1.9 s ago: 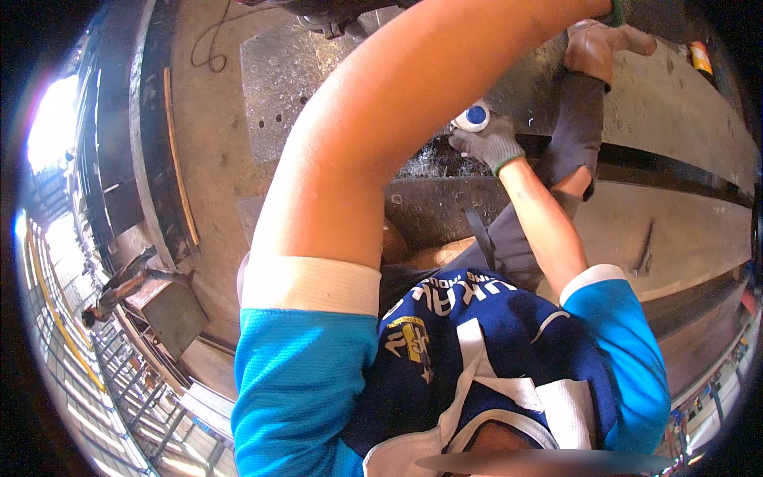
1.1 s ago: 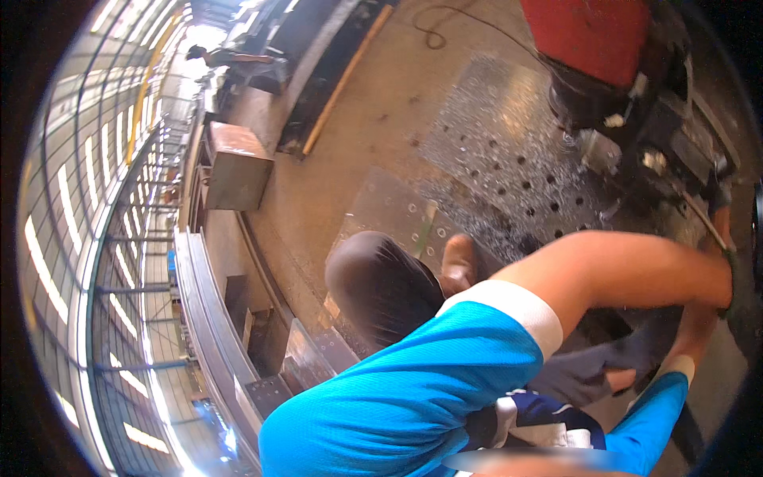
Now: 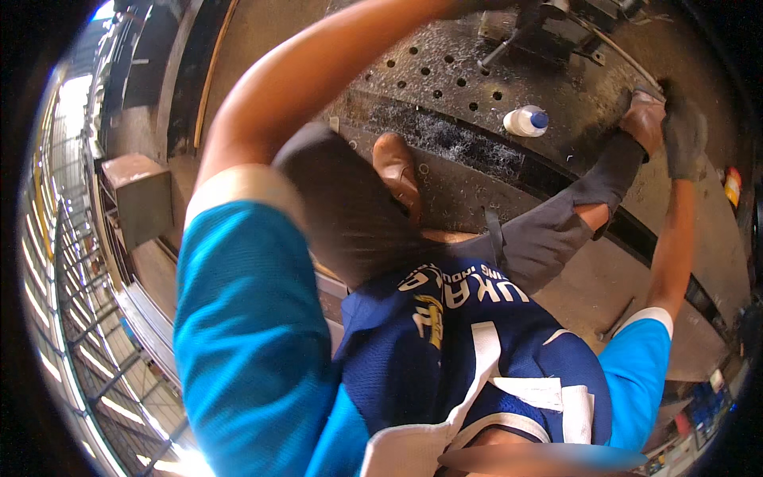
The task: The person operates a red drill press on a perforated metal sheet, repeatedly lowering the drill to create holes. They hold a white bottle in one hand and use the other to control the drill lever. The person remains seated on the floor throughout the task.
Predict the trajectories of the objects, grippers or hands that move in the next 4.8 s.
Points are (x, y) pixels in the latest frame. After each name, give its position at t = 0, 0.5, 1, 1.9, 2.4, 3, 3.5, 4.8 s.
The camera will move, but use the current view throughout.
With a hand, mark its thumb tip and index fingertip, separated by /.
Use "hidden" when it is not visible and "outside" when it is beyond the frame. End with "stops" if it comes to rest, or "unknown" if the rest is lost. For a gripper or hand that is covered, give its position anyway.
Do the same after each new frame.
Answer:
flat greenish metal strip: (336, 152) (338, 156) (329, 132) (357, 49) (457, 76) (458, 64) (429, 13) (448, 13)
spoked metal drill feed lever: (602, 38) (593, 13) (574, 29) (526, 15) (557, 35) (599, 54) (622, 71) (653, 90)
left hand: outside (343, 192)/(326, 184) (338, 180)/(325, 173) (378, 64)/(372, 65) (423, 96)/(422, 90) (434, 92)/(432, 86) (420, 40)/(419, 40) (427, 20)/(427, 22)
right hand: (671, 98)/(673, 77) (628, 95)/(628, 93) (613, 103)/(612, 97) (574, 85)/(574, 83) (590, 96)/(595, 93) (594, 99)/(590, 99) (603, 101)/(603, 97) (619, 118)/(621, 111)

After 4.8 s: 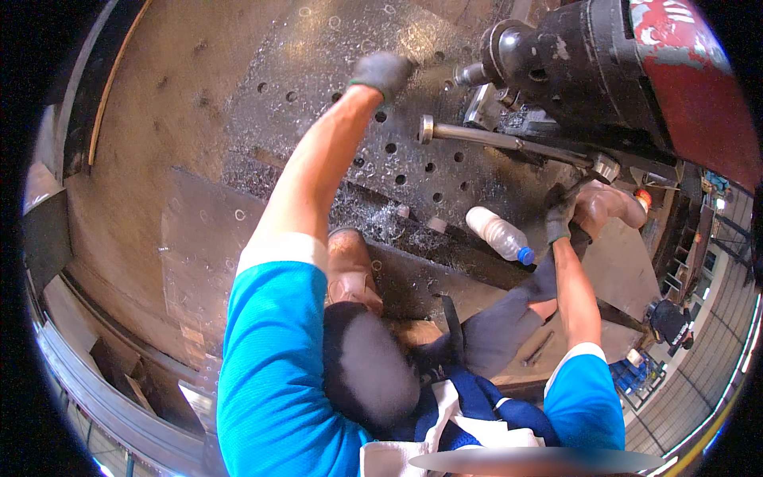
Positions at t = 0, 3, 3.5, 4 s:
flat greenish metal strip: (427, 64) hidden (229, 250) hidden
red magnetic drill press: (608, 78) (520, 63) (498, 72) (572, 158)
spoked metal drill feed lever: (600, 167) (534, 83) (520, 72) (531, 160)
right hand: (559, 187)/(561, 179) (587, 194)/(591, 177) (584, 194)/(586, 180) (657, 201)/(659, 185)

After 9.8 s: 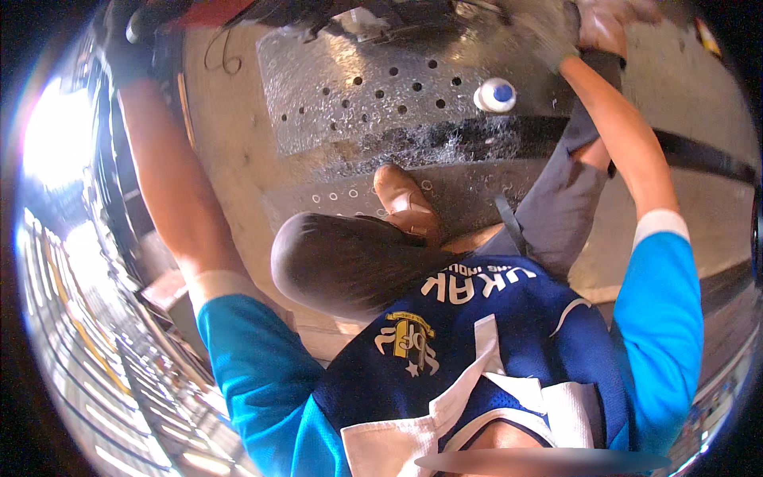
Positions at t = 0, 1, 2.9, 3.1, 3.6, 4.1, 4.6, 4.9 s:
flat greenish metal strip: hidden hidden (352, 210) (343, 250) (275, 226) (286, 116) (318, 65) (336, 67)
red magnetic drill press: (346, 14) outside (308, 9) stops
spoked metal drill feed lever: (501, 14) (391, 23) outside outside (455, 5) (447, 8) stops
right hand: (510, 20)/(500, 6) (452, 32)/(449, 33) (496, 17)/(502, 23) (496, 23)/(501, 23) (493, 44)/(496, 33) (494, 48)/(494, 41) (491, 50)/(493, 45) (488, 47)/(492, 40)

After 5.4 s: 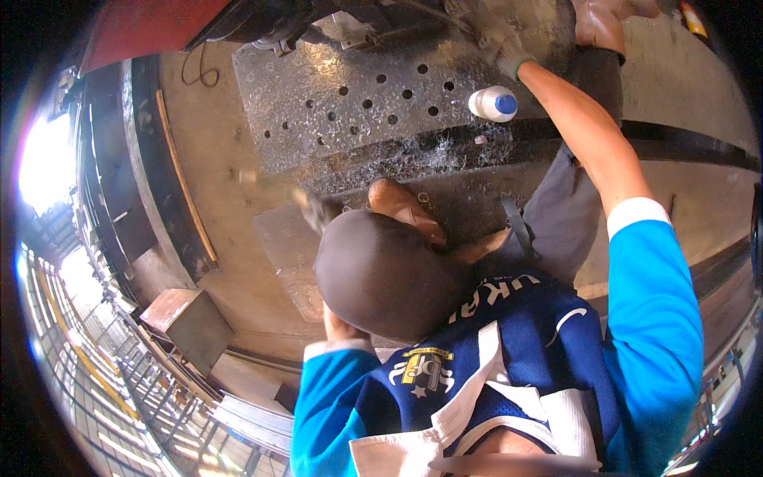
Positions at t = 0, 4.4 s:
red magnetic drill press: (280, 19) (322, 22)
spoked metal drill feed lever: (441, 17) outside
right hand: (470, 37)/(470, 32) (538, 5)/outside

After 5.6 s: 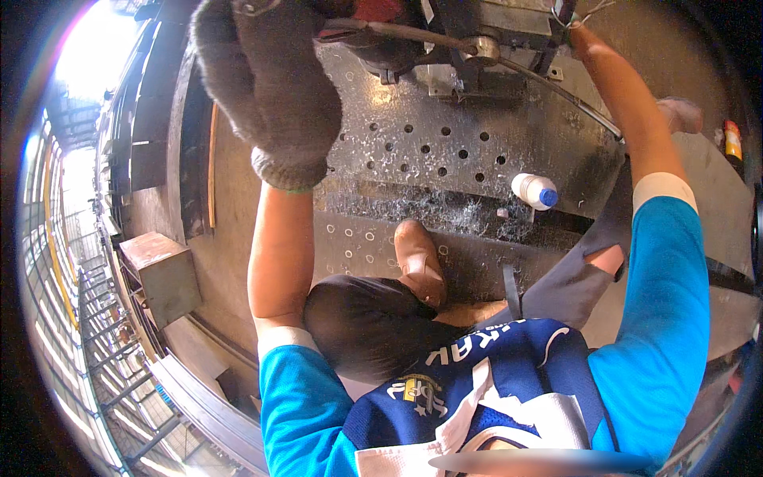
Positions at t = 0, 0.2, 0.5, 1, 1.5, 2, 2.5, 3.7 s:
white plastic bottle with blue cap: (534, 191) (534, 191) (534, 191) (534, 191) (539, 189) (486, 155) (465, 139) (419, 185)
spoked metal drill feed lever: (483, 49) (476, 49) (479, 58) (560, 72) (622, 93) (645, 123) (637, 121) (498, 32)
left hand: (280, 31)/outside (271, 51)/(288, 13) (318, 73)/(305, 48) (526, 210)/(507, 156) (545, 203)/(535, 159) (492, 137)/(490, 131) (469, 112)/(477, 111) (444, 178)/(412, 172)
right hand: (542, 29)/(542, 28) (545, 30)/(545, 29) (607, 14)/(592, 15) (217, 49)/(182, 69) (267, 88)/(265, 84) (275, 83)/(270, 85) (272, 84)/(271, 86) (660, 97)/(659, 94)

